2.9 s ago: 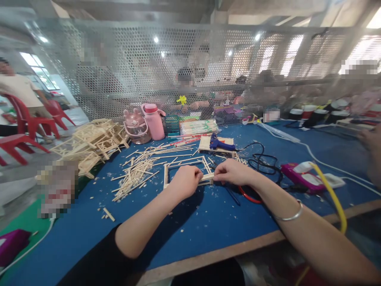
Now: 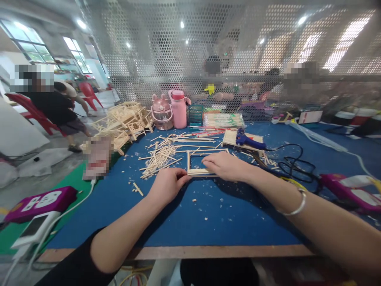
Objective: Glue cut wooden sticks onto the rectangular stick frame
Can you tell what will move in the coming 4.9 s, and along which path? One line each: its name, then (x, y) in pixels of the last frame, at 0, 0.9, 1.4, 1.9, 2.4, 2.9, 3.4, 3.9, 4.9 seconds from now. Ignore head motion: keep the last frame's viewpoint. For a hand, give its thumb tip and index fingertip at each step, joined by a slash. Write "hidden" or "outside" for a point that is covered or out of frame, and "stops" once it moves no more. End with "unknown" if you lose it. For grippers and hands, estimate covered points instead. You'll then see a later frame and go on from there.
left hand: (191, 177)/(190, 179) (190, 178)/(190, 180) (190, 177)/(189, 180) (194, 160)/(195, 156) (217, 166)/(219, 158) (222, 168)/(220, 168) (221, 167)/(221, 168) (215, 160)/(215, 154) (196, 173)/(188, 158)
right hand: (206, 163)/(206, 171) (202, 170)/(203, 176) (203, 163)/(202, 169) (248, 161)/(241, 158) (244, 171)/(236, 163) (239, 172)/(236, 168) (238, 171)/(234, 165) (240, 171)/(237, 165) (238, 178)/(237, 163)

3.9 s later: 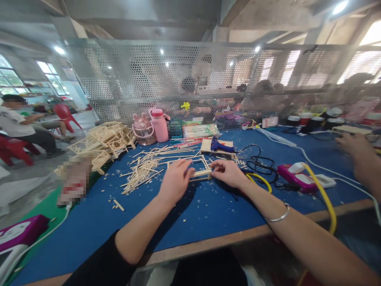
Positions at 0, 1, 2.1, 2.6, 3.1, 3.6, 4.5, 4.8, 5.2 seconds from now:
left hand: (189, 167)/(190, 162) (174, 182)/(169, 169) (200, 183)/(205, 173) (165, 164)/(166, 161) (167, 169)/(169, 168) (159, 166)/(162, 163) (177, 181)/(177, 181) (176, 182)/(176, 177) (203, 178)/(206, 168)
right hand: (213, 174)/(210, 170) (211, 180)/(210, 168) (210, 159)/(208, 160) (184, 182)/(184, 175) (187, 179)/(184, 181) (188, 178)/(183, 180) (190, 181)/(184, 181) (191, 177)/(186, 167) (220, 151)/(217, 151)

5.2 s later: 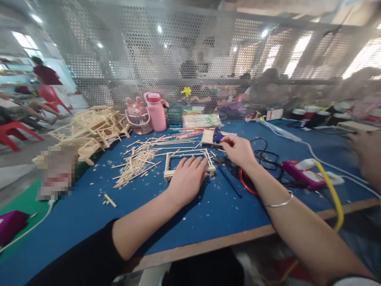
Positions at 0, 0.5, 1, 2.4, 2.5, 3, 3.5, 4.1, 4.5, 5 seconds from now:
left hand: (206, 173)/(208, 162) (206, 171)/(207, 168) (165, 155)/(166, 158) (163, 159)/(161, 165) (175, 164)/(177, 159) (195, 180)/(198, 181) (191, 178)/(198, 171) (161, 148)/(160, 145) (152, 156)/(151, 154) (168, 150)/(168, 146)
right hand: (225, 144)/(221, 144) (216, 167)/(213, 169) (210, 157)/(214, 161) (206, 162)/(214, 166) (208, 162)/(215, 166) (210, 176)/(211, 176) (210, 159)/(213, 162) (211, 153)/(211, 155) (211, 155)/(211, 156) (206, 159)/(206, 161)

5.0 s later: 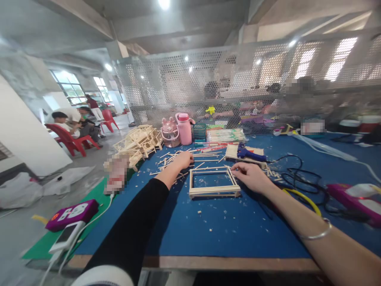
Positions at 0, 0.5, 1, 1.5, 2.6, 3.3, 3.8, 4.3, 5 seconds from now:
long thin wooden stick: (208, 161) (233, 163) (224, 163) (226, 156) (257, 170) (220, 182) (220, 186) stops
left hand: (195, 160)/(195, 156) (210, 167)/(213, 166) (196, 168)/(197, 169) (192, 164)/(193, 165) (210, 171)/(210, 171) (191, 181)/(187, 189) (197, 185)/(190, 192) stops
right hand: (232, 171)/(232, 173) (243, 157)/(236, 158) (242, 159)/(244, 159) (259, 147)/(256, 151) (237, 169)/(229, 170) (231, 180)/(230, 184) (234, 183)/(227, 187) (230, 183)/(224, 184) (228, 185)/(219, 187)

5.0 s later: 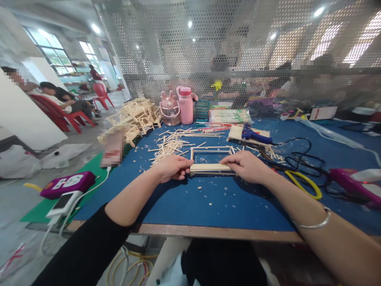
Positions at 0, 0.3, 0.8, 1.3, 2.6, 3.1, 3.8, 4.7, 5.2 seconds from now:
long thin wooden stick: (218, 165) (218, 165) (222, 163) (226, 162) (220, 165) (219, 163) (223, 158) (230, 161) (231, 162)
left hand: (198, 162)/(192, 169) (193, 157)/(188, 164) (222, 167)/(223, 166) (221, 166)/(223, 166) (199, 170)/(198, 159) (198, 169)/(199, 159) (230, 155)/(226, 164) (230, 160)/(227, 166) (231, 160)/(228, 166)
right hand: (229, 164)/(219, 166) (230, 164)/(219, 166) (231, 160)/(221, 163) (246, 161)/(240, 160) unknown

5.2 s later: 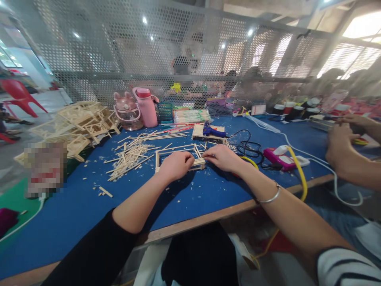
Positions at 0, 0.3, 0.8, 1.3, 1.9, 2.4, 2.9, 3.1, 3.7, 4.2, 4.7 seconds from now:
long thin wooden stick: (194, 160) (193, 160) (192, 154) (187, 148) (199, 155) (194, 149) (176, 148) (175, 148) (178, 148) (180, 145) (187, 150)
blue-handled cutting pliers: hidden hidden hidden (219, 157) (209, 126) (240, 122) (204, 145) (202, 148) (200, 151) (219, 144) (207, 148)
left hand: (193, 159)/(192, 165) (194, 158)/(194, 160) (197, 156)/(198, 157) (189, 152)/(189, 154) (197, 157)/(199, 161) (191, 154)/(197, 158) (183, 144)/(187, 152) (183, 145)/(188, 154) (185, 146)/(188, 159) (181, 143)/(186, 147) (188, 155)/(194, 142)
right hand: (205, 158)/(202, 160) (205, 155)/(202, 158) (200, 154)/(196, 155) (216, 165)/(220, 167) (226, 141)/(229, 149) (215, 163)/(204, 128) (216, 164)/(201, 143) (214, 164)/(199, 145) (211, 163)/(202, 148) (223, 163)/(214, 157) (196, 152)/(194, 155)

